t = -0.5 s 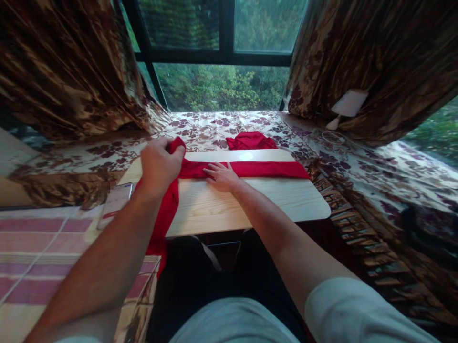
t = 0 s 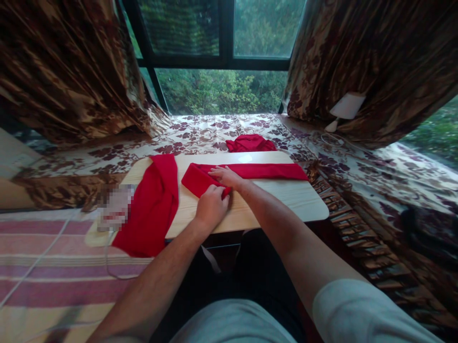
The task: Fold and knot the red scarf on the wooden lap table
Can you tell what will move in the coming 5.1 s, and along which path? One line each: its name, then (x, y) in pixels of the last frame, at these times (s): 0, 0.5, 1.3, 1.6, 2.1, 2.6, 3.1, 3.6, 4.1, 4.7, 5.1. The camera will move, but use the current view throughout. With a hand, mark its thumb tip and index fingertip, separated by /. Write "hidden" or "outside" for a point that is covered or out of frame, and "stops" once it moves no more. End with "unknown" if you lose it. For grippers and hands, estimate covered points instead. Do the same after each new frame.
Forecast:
left hand: (227, 195)/(227, 193) (240, 201)/(242, 200) (205, 177)/(198, 167) (205, 178)/(200, 168) (205, 179)/(203, 168) (211, 182)/(208, 171) (215, 185)/(215, 171) (217, 187)/(217, 175) stops
right hand: (219, 182)/(207, 174) (219, 178)/(209, 175) (215, 174)/(212, 177) (209, 169)/(206, 167) (207, 174)/(197, 167) (214, 189)/(213, 179) (244, 179)/(242, 177) (288, 169)/(285, 163) (292, 174)/(290, 172) (259, 169)/(254, 165) (218, 201)/(216, 198)

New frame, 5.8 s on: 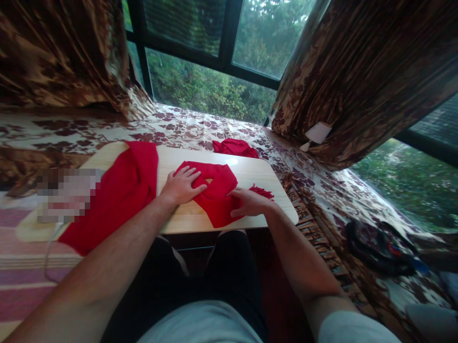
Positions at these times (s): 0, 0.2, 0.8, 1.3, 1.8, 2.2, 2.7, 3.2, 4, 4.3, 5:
red fringed scarf: (219, 189) (218, 189) (209, 183) (212, 189) (208, 189) (211, 190) (208, 193) stops
left hand: (205, 185)/(202, 173) (205, 186)/(201, 172) (198, 178)/(196, 167) (199, 190)/(207, 177) stops
right hand: (231, 214)/(226, 201) (232, 208)/(231, 203) (223, 199)/(216, 196) (200, 243)/(188, 230) (210, 204)/(208, 198) (199, 244)/(192, 224) (220, 185)/(221, 186) stops

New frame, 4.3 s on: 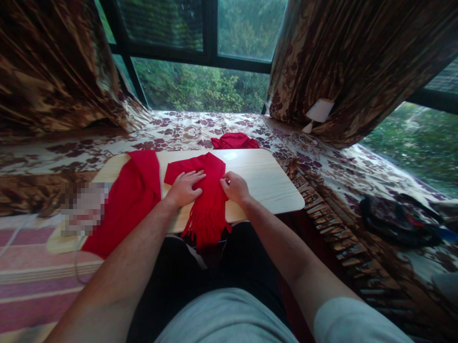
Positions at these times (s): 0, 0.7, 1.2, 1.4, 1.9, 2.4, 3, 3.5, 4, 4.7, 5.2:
right hand: (222, 179)/(223, 179) (222, 179)/(223, 179) (228, 179)/(224, 179) (226, 179)/(224, 182) (214, 174)/(219, 178) (212, 181)/(216, 182) (212, 189)/(215, 188) (218, 197)/(219, 194) (218, 204)/(218, 200) (217, 167)/(217, 159) (224, 166)/(221, 161)

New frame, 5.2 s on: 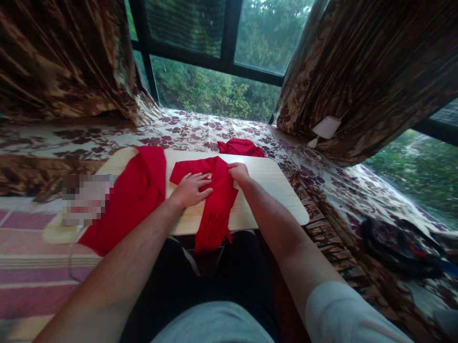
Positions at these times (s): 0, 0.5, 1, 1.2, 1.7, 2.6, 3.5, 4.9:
red fringed scarf: (220, 191) (220, 195) (224, 192) (225, 191) (218, 184) (217, 185) (230, 191) (230, 185)
left hand: (212, 189)/(213, 182) (212, 191)/(216, 180) (212, 192)/(216, 182) (213, 193)/(216, 184) (210, 192)/(214, 183) (210, 191)/(213, 182) (222, 201)/(231, 190) (225, 179)/(222, 177)
right hand: (230, 171)/(227, 165) (213, 170)/(214, 162) (232, 168)/(236, 161) (231, 168)/(235, 160) (212, 189)/(220, 177) (215, 187)/(220, 176) (240, 186)/(241, 185) (226, 200)/(226, 191)

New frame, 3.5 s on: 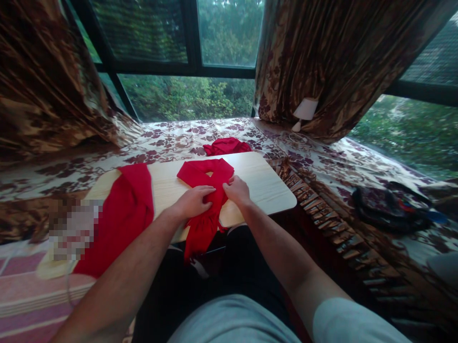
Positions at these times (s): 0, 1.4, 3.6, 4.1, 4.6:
red fringed scarf: (217, 191) (214, 185) (209, 185) (211, 185) (207, 187)
left hand: (210, 202)/(217, 189) (208, 180)/(206, 179) (202, 191)/(197, 189) (207, 190)/(198, 178) (203, 203)/(204, 202)
right hand: (226, 184)/(227, 182) (211, 201)/(212, 192) (226, 186)/(219, 182) unknown

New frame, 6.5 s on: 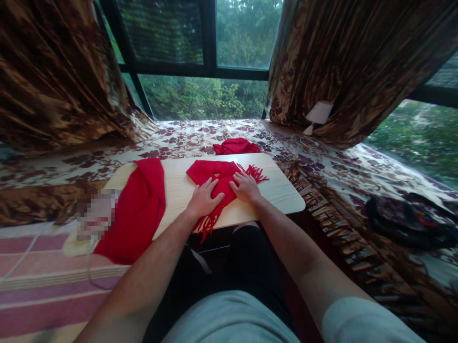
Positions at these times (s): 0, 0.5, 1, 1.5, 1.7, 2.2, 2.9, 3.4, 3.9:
left hand: (223, 194)/(219, 181) (222, 191)/(215, 178) (215, 188)/(212, 182) (197, 183)/(198, 178) (197, 184)/(199, 179) (196, 182)/(189, 178) (203, 178)/(192, 173) (203, 179)/(202, 170) (199, 178)/(192, 169)
right hand: (230, 182)/(231, 176) (232, 181)/(232, 177) (234, 180)/(233, 178) (259, 177)/(254, 173) (257, 177)/(252, 173) (246, 171)/(244, 172) (231, 170)/(236, 169) (234, 166)/(234, 163) (237, 168)/(237, 165)

